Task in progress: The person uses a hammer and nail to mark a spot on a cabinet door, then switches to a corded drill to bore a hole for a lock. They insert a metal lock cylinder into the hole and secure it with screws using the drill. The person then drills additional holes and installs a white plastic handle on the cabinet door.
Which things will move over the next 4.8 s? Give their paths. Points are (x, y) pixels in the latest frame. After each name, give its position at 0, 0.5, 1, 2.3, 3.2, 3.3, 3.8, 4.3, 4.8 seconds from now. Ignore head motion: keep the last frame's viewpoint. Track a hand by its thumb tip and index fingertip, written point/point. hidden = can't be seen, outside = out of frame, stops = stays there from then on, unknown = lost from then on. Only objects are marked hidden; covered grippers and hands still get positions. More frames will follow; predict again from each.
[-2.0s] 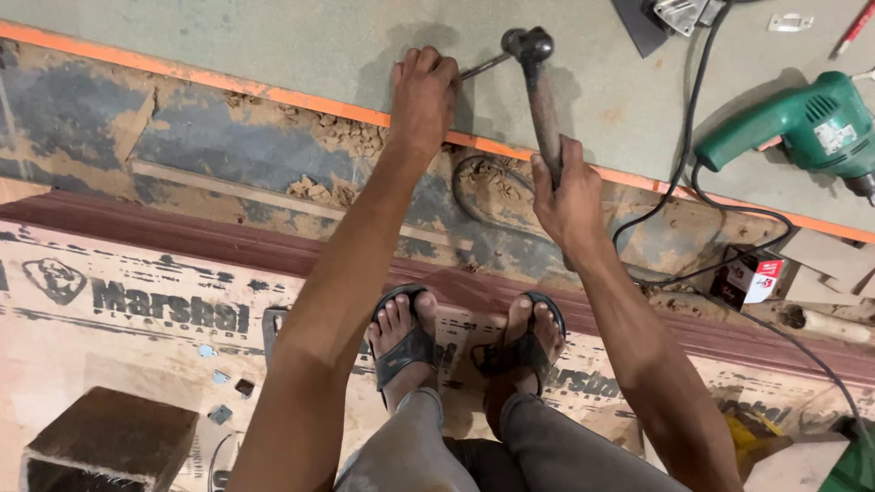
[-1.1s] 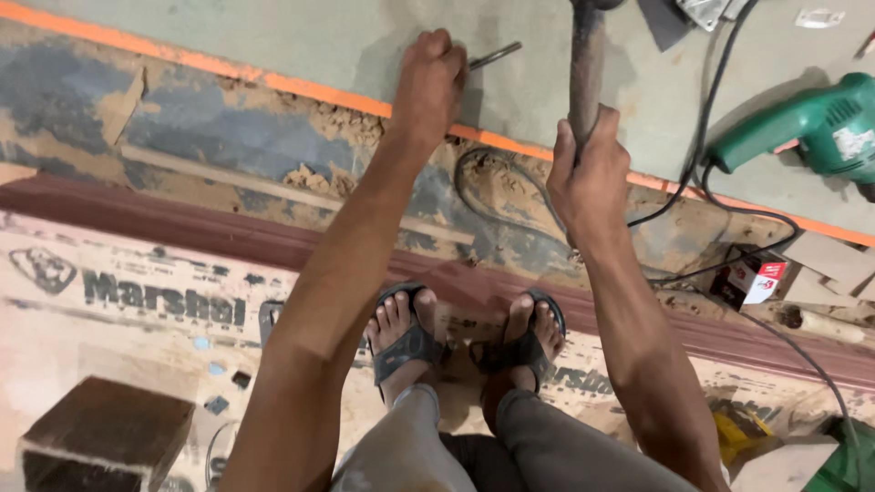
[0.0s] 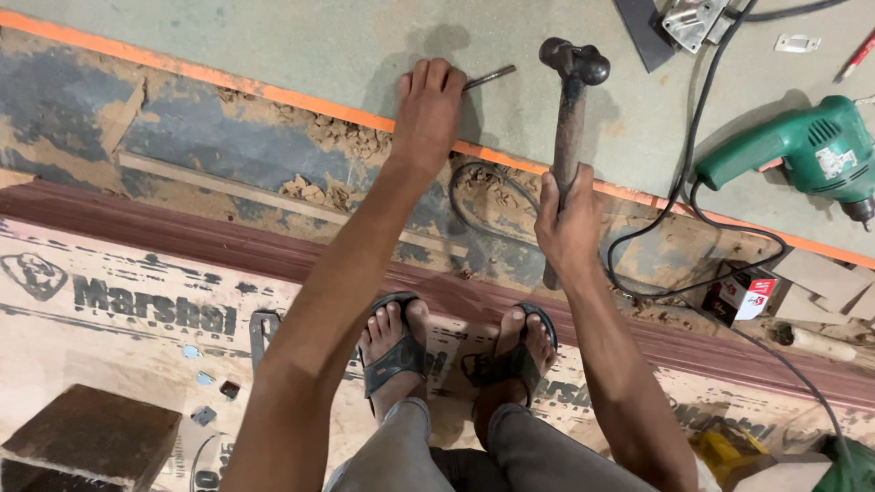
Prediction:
ball-peen hammer: (569, 134) (563, 135) (558, 132) (534, 124) (548, 125) (553, 125) (542, 119) (562, 79) (623, 55)
metal spade drill bit: (477, 82) (477, 88) (478, 93) (480, 92) (483, 89) (481, 93) (479, 97) (460, 112) (687, 84)
left hand: (455, 94)/(460, 76) (454, 95)/(456, 77) (463, 102)/(464, 85) (458, 96)/(468, 82) (467, 126)/(467, 94) (463, 102)/(468, 94) (462, 98)/(466, 85) (426, 135)/(425, 105) (736, 19)/(717, 14)
right hand: (550, 177)/(560, 177) (544, 177)/(555, 173) (543, 175)/(549, 176) (529, 163)/(552, 156) (536, 169)/(558, 164) (541, 177)/(560, 169) (537, 163)/(558, 152) (556, 137)/(585, 95) (582, 157)/(592, 136)

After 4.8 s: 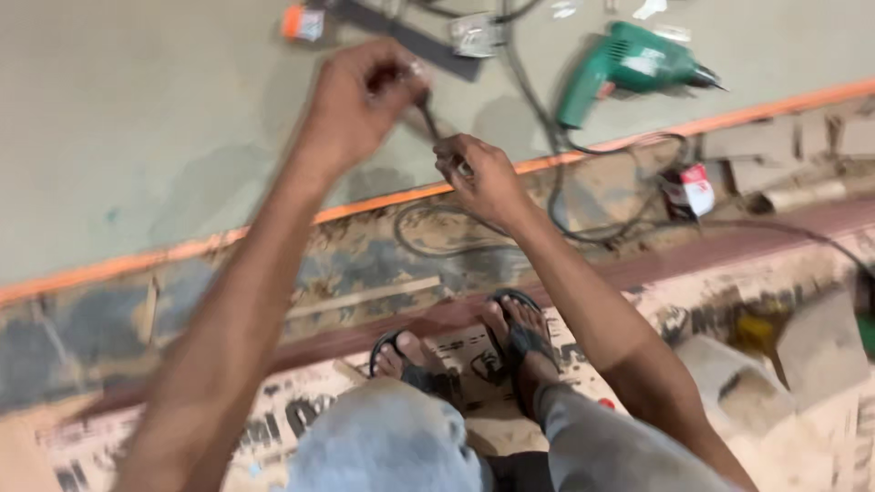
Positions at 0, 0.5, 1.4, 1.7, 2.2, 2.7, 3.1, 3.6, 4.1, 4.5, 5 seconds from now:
ball-peen hammer: (424, 101) (434, 65) stops
metal spade drill bit: (429, 120) (534, 55) (641, 4) (641, 4) (641, 4) (641, 4) (641, 4) (641, 4) (641, 4) outside outside
green corded drill: (634, 66) (641, 75) (558, 114) (535, 98) (531, 131) (533, 140) (530, 150) (538, 157) (537, 176) (539, 161) (561, 167)
small dark screwdriver bit: (722, 87) (735, 94) outside outside outside (514, 14) (503, 28) (519, 31) outside outside outside
left hand: (427, 77)/(417, 79) (527, 74)/(521, 74) (560, 29)/(561, 43) (532, 14)/(534, 25) (544, 44)/(539, 59) (559, 54)/(543, 63) (529, 73)/(527, 87) (540, 85)/(538, 102) (523, 119)/(517, 147) (534, 120)/(526, 147) (566, 125)/(551, 143)
right hand: (450, 171)/(449, 155) (562, 99)/(608, 100) (564, 210)/(581, 150) (554, 202)/(566, 126) (547, 198)/(566, 155) (544, 199)/(563, 168) (542, 209)/(565, 171) (550, 219)/(561, 141) (590, 4)/(586, 38) (586, 66)/(590, 36) (583, 54)/(581, 40)

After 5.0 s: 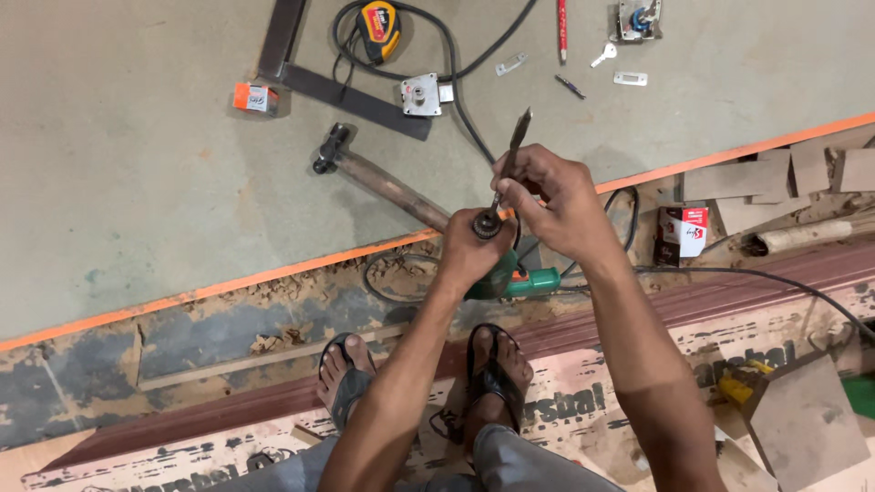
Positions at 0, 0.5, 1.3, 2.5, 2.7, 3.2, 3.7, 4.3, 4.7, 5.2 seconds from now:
metal spade drill bit: (513, 153) (480, 167) (434, 138) (437, 112) (423, 110) (423, 95) (432, 92) (388, 28) outside outside
green corded drill: (500, 276) (506, 278) (480, 255) (475, 222) (475, 219) (470, 222) (471, 223) (467, 170) (464, 138) (454, 133)
left hand: (513, 223)/(501, 239) (519, 219)/(513, 236) (491, 188)/(485, 210) (472, 163)/(471, 191) (473, 157)/(470, 187) (480, 147)/(470, 181) (477, 153)/(473, 182) (452, 83)/(452, 113) (456, 50)/(455, 76) (452, 38)/(449, 68)
right hand: (503, 184)/(501, 170) (493, 196)/(500, 189) (512, 253)/(503, 224) (506, 223)/(501, 189) (507, 215)/(503, 184) (499, 239)/(500, 205) (503, 243)/(501, 212) (504, 186)/(499, 157) (493, 135)/(493, 116) (490, 146)/(483, 106)

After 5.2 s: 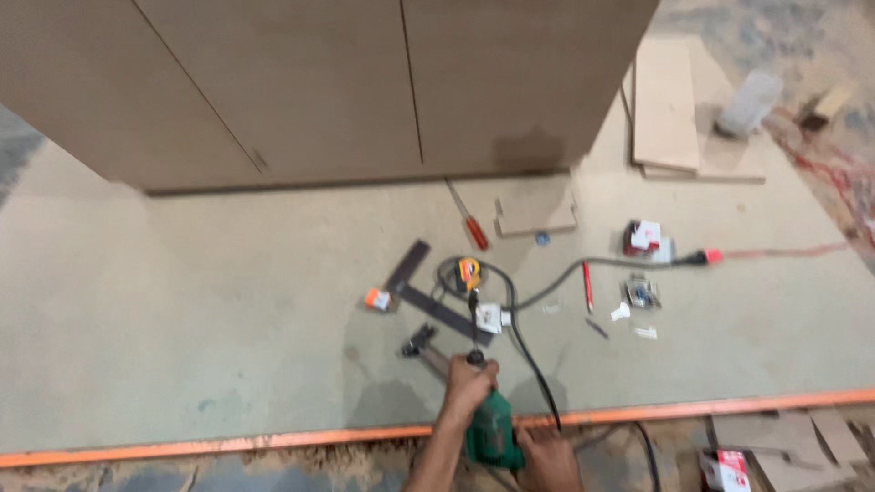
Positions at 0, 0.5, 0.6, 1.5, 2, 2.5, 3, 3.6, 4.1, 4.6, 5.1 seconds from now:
metal spade drill bit: (474, 320) (470, 347) (470, 351) (389, 96) outside outside outside outside outside outside outside
green corded drill: (491, 428) (496, 456) (498, 459) (534, 231) (480, 61) (473, 47) (470, 38) (467, 33) (465, 36) outside (446, 14)
left hand: (495, 365)/(492, 381) (496, 387)/(497, 401) (497, 390)/(497, 405) (436, 53)/(432, 84) outside outside outside outside outside outside (513, 8)/(397, 8)
right hand: (518, 448)/(512, 416) (520, 489)/(527, 462) outside/(526, 464) (557, 389)/(629, 223) (447, 104)/(530, 27) (444, 88)/(524, 8) (436, 82)/(518, 2) (438, 77)/outside (439, 79)/outside (428, 42)/outside (437, 60)/(496, 23)

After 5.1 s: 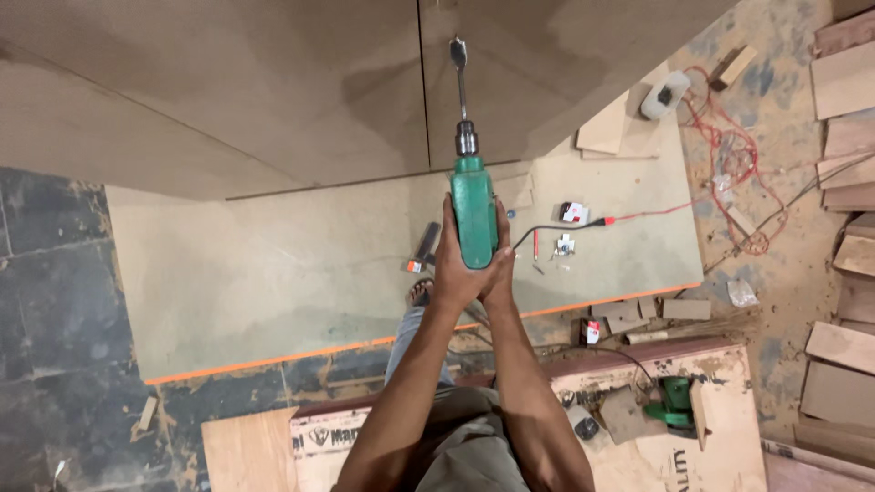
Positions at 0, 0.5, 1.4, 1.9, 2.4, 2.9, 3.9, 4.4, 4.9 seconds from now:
metal spade drill bit: (461, 75) (457, 76) (457, 78) (456, 74) (454, 76) (454, 76) (466, 93) (464, 99) (462, 105)
left hand: (508, 254)/(445, 198) (494, 246)/(443, 198) (495, 245)/(443, 196) (494, 243)/(444, 195) (495, 242)/(444, 195) (496, 238)/(444, 190) (507, 241)/(446, 187) (508, 236)/(445, 185) (507, 237)/(423, 191)
right hand: (468, 243)/(499, 203) (473, 242)/(496, 204) (466, 241)/(496, 201) (465, 238)/(495, 200) (472, 233)/(497, 196) (471, 234)/(497, 195) (462, 238)/(501, 198) (471, 237)/(494, 199) (461, 243)/(478, 228)

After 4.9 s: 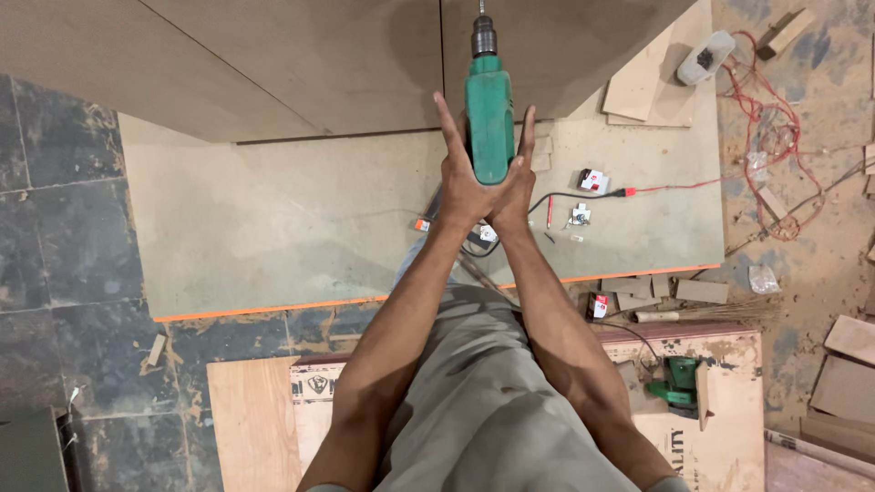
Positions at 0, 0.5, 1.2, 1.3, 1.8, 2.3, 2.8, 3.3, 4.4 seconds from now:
metal spade drill bit: (481, 5) outside outside outside outside outside outside outside outside
left hand: (521, 159)/(432, 99) (517, 159)/(437, 97) (521, 161)/(446, 98) (519, 162)/(447, 97) (518, 161)/(446, 95) stops
right hand: (472, 176)/(492, 161) (474, 167)/(533, 121) (474, 159)/(528, 114) (477, 158)/(527, 114) (483, 154)/(525, 112) (491, 150)/(526, 111) (475, 159)/(526, 111) (485, 152)/(528, 110) (475, 161)/(529, 107)

